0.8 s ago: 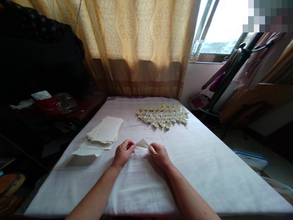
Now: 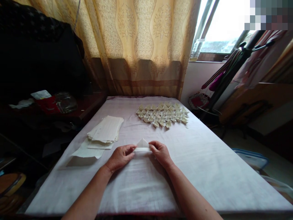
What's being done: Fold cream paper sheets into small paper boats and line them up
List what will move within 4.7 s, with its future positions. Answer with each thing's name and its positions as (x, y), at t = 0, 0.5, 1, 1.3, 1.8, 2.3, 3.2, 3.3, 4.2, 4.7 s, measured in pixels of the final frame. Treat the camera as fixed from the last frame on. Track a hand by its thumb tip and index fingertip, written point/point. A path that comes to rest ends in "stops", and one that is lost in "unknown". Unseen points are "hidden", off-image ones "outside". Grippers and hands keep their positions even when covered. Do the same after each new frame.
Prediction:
left hand: (135, 154)/(137, 147) (135, 150)/(136, 147) (133, 146)/(133, 147) (136, 145)/(133, 148) (134, 144)/(129, 146) (138, 145)/(135, 146) (133, 144)/(133, 145) (132, 145)/(133, 145) (135, 142)/(137, 141) (136, 140)/(137, 142)

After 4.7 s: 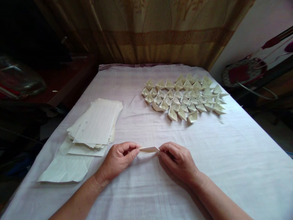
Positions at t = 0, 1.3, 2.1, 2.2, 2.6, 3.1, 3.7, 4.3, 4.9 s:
left hand: (140, 150)/(141, 149) (135, 151)/(136, 152) (139, 155)/(140, 158) (139, 155)/(140, 158) (138, 155)/(136, 154) (137, 158)/(138, 156) (137, 152)/(137, 151) (134, 147)/(138, 147) (143, 163)/(152, 154)

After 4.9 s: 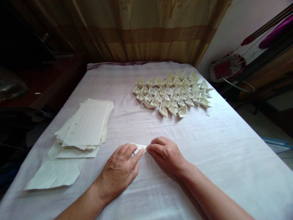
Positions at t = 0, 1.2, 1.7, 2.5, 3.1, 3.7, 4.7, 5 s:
folded cream paper piece: (140, 149) (141, 149) (141, 148) (141, 146) (141, 146) (141, 146) (139, 142) (139, 142)
left hand: (136, 160)/(145, 151) (143, 161)/(148, 150) (140, 159)/(149, 150) (124, 156)/(130, 153) (127, 157)/(133, 155) (131, 158)/(132, 153) (129, 153)/(129, 150) (128, 151)/(128, 152)
right hand: (149, 148)/(147, 151) (151, 145)/(154, 140) (157, 148)/(151, 146) (139, 154)/(143, 141) (142, 151)/(142, 139) (141, 151)/(143, 138) (136, 146)/(143, 143) (136, 146)/(144, 144)

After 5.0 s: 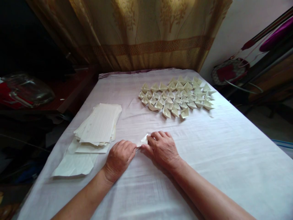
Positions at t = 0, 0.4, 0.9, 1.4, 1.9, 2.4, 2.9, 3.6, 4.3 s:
folded cream paper piece: (145, 141) (144, 143) (144, 144) (143, 144) (143, 143) (143, 144) stops
left hand: (135, 148)/(135, 149) (131, 151)/(136, 150) (132, 150)/(136, 151) (132, 153)/(135, 151) (133, 153)/(136, 149) (133, 151)/(134, 152) (132, 150)/(133, 151) (131, 149)/(132, 148) (134, 147)/(134, 147)
right hand: (141, 144)/(149, 143) (142, 149)/(147, 140) (143, 150)/(148, 141) (143, 148)/(148, 142) (144, 146)/(148, 142) (143, 148)/(147, 140) (144, 150)/(147, 140) (148, 140)/(147, 141) (151, 140)/(151, 141)

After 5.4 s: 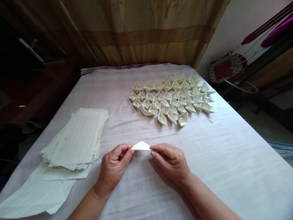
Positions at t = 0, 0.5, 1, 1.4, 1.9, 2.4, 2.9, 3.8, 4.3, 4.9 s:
folded cream paper piece: (141, 146) (142, 144) (141, 147) (142, 148) (139, 148) (140, 147) (137, 146) (140, 147) (136, 151) (138, 149)
left hand: (132, 150)/(133, 148) (132, 150)/(133, 142) (135, 149)/(133, 151) (136, 151)/(134, 152) (135, 151)/(133, 151) (132, 149)/(135, 148) (133, 148)/(138, 153) (140, 154)/(140, 148) (132, 154)/(130, 141) (133, 154)/(136, 148)
right hand: (153, 152)/(149, 151) (154, 149)/(148, 147) (151, 151)/(145, 148) (148, 152)/(146, 149) (146, 153)/(143, 152) (149, 152)/(144, 148) (144, 157)/(137, 155) (149, 146)/(145, 142) (141, 142)/(140, 141) (145, 148)/(139, 141)

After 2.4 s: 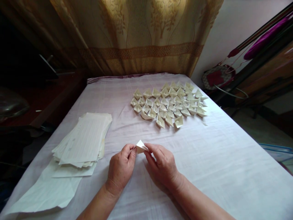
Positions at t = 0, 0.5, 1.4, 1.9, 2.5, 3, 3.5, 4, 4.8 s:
left hand: (134, 149)/(136, 149) (135, 146)/(139, 153) (141, 152)/(140, 148) (133, 154)/(131, 142) (134, 154)/(137, 148) (135, 155)/(137, 152) (136, 156)/(137, 152) (135, 163)/(139, 153) (142, 172)/(142, 153)
right hand: (148, 150)/(144, 146) (144, 154)/(138, 152) (148, 145)/(145, 142) (142, 143)/(140, 142) (145, 149)/(140, 142) (145, 150)/(140, 142) (150, 157)/(142, 150) (150, 155)/(144, 150) (145, 150)/(138, 141)

